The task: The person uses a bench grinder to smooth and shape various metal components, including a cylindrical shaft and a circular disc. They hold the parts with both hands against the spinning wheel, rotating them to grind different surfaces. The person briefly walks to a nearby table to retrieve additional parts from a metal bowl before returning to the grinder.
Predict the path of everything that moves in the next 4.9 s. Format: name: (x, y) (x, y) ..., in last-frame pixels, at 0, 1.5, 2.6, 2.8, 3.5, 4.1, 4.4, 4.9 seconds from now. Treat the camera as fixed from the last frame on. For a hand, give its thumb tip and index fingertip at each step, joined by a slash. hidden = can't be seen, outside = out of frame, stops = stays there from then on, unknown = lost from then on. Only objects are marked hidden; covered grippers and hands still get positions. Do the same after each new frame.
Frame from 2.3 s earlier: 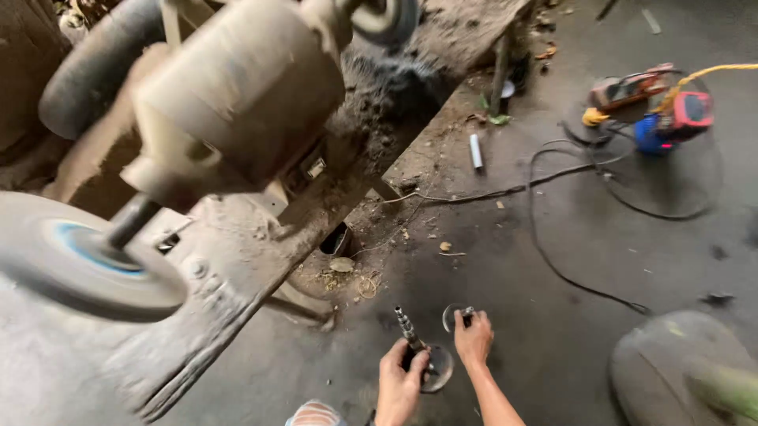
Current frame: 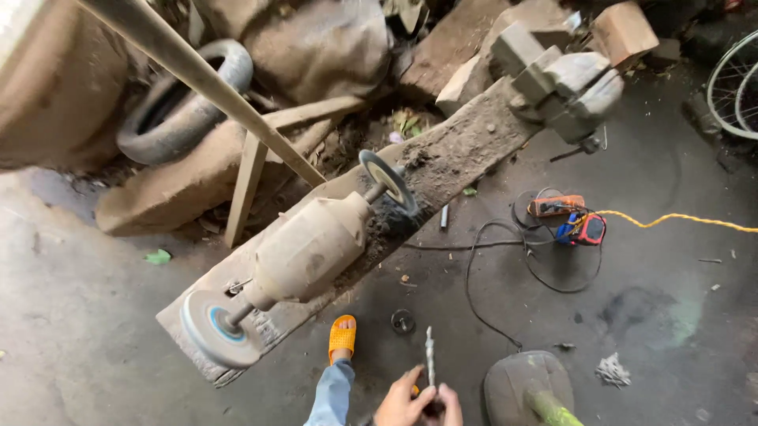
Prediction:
metal crankshaft half with long shaft and disc: (431, 385) (430, 229) (432, 221) (433, 250) (434, 228) (432, 276) (433, 242) (432, 265)
left hand: (429, 389)/(422, 370) (413, 238)/(412, 230) (414, 233)/(412, 225) (405, 268)/(412, 248) (414, 235)/(413, 234) (407, 303)/(419, 279) (416, 259)/(409, 244) (410, 280)/(416, 264)
right hand: (445, 405)/(427, 405) (445, 217)/(435, 222) (446, 213)/(435, 219) (452, 251)/(437, 253) (451, 218)/(439, 225) (457, 278)/(435, 278) (450, 234)/(426, 242) (456, 267)/(444, 272)

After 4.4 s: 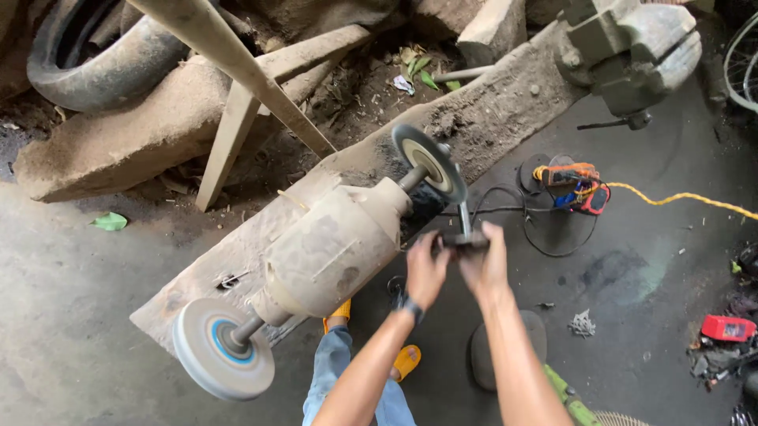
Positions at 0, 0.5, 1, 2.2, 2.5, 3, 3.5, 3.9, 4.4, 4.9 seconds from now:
metal crankshaft half with long shaft and disc: (467, 232) (467, 260) (463, 229) (467, 232) (470, 273) (464, 208) (473, 283) (463, 210) (472, 278) (463, 211)
left hand: (447, 251)/(438, 232) (443, 278)/(453, 262) (441, 243)/(437, 234) (441, 248)/(445, 233) (444, 294)/(455, 276) (442, 222)/(439, 213) (449, 317)/(466, 290) (443, 224)/(436, 213) (447, 299)/(459, 281) (441, 222)/(440, 217)
right hand: (488, 224)/(457, 230) (489, 260)/(475, 265) (482, 220)/(467, 225) (485, 225)/(466, 226) (490, 272)/(470, 275) (481, 194)/(463, 198) (495, 287)/(467, 279) (481, 204)/(464, 204) (493, 277)/(468, 274) (483, 203)/(473, 213)

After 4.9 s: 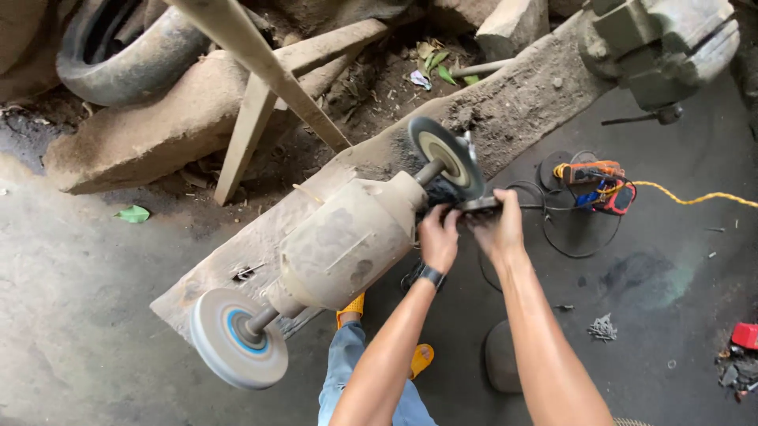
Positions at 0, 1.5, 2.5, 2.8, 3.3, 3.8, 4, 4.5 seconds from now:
metal crankshaft half with long shaft and disc: (477, 201) (493, 203) (490, 181) stops
left hand: (455, 212)/(454, 208) (464, 233)/(466, 224) (467, 204)/(459, 206) (469, 210)/(458, 206) (471, 202)/(463, 202) (475, 214)/(462, 211) (471, 201)/(461, 200) (471, 204)/(459, 206)
right hand: (499, 193)/(488, 203) (504, 204)/(510, 191) (503, 197)/(507, 183) (499, 199)/(502, 191) (488, 207)/(491, 175) (500, 202)/(505, 189) (495, 197)/(505, 197) (485, 209)/(487, 185)

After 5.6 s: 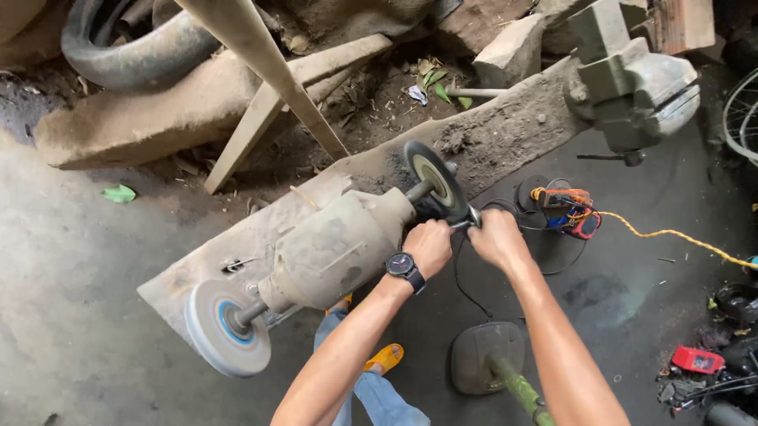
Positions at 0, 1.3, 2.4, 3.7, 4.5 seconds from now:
metal crankshaft half with long shaft and disc: (468, 219) (432, 228) (450, 235) (444, 231) (443, 230)
left hand: (444, 238)/(444, 238) (422, 238)/(421, 232) (434, 237)/(432, 231) (433, 241)/(428, 233) (424, 238)/(432, 237)
right hand: (473, 225)/(477, 219) (423, 236)/(427, 242) (447, 233)/(452, 238) (438, 235)/(443, 241) (435, 240)/(436, 236)

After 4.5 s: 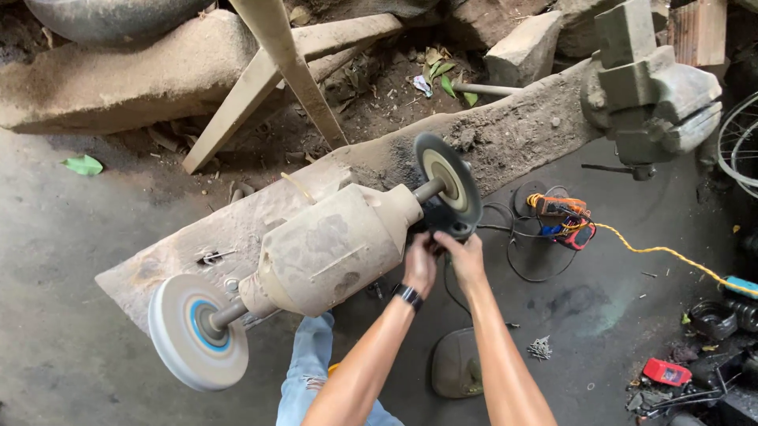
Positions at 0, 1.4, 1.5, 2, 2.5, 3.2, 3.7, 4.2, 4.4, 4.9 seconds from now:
metal crankshaft half with long shaft and disc: (447, 226) (458, 241) (472, 235) (453, 243) (471, 241) (467, 253) (455, 233) (474, 236) (475, 246) (464, 245)
left hand: (424, 234)/(432, 233) (432, 252)/(441, 254) (446, 245)/(452, 246) (425, 268)/(431, 257) (448, 239)/(450, 236) (430, 253)/(441, 249) (430, 242)/(441, 239) (445, 240)/(454, 239) (445, 250)/(457, 246) (451, 248)/(454, 236)
right hand: (439, 236)/(440, 231) (447, 251)/(450, 242) (461, 246)/(462, 239) (456, 259)/(452, 247) (473, 243)/(468, 254) (457, 268)/(459, 281) (440, 246)/(446, 238) (459, 248)/(463, 235) (463, 260)/(468, 242) (493, 239)/(469, 228)

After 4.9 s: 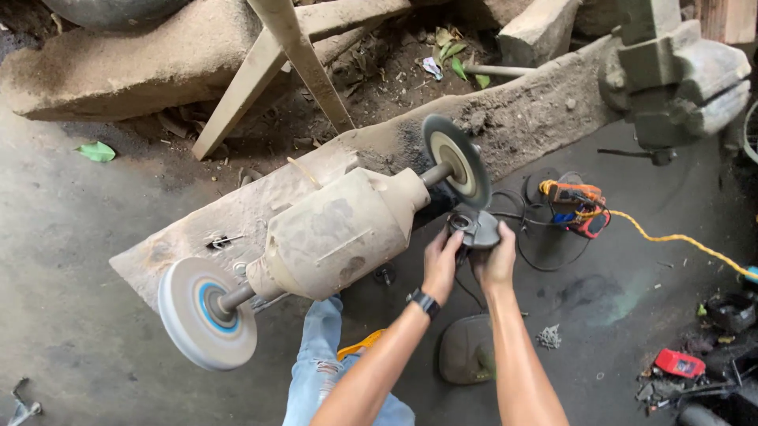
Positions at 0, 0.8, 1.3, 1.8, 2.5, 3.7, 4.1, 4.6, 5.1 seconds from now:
metal crankshaft half with long shaft and disc: (473, 228) (465, 233) (489, 226) (484, 226) (473, 220) (475, 215) (466, 246) (467, 225) (466, 218)
left hand: (459, 231)/(462, 219) (475, 263)/(464, 237) (492, 254)/(487, 228) (481, 247)/(478, 231) (451, 203)/(463, 207) (453, 207)/(468, 204) (445, 250)/(455, 246) (451, 235)/(455, 224) (441, 224)/(450, 223)
right hand: (503, 222)/(478, 211) (475, 243)/(468, 229) (499, 234)/(493, 215) (508, 227)/(486, 215) (509, 205)/(479, 195) (466, 217)/(474, 208) (472, 267)/(472, 246) (473, 234)/(473, 212) (459, 229)/(470, 211)

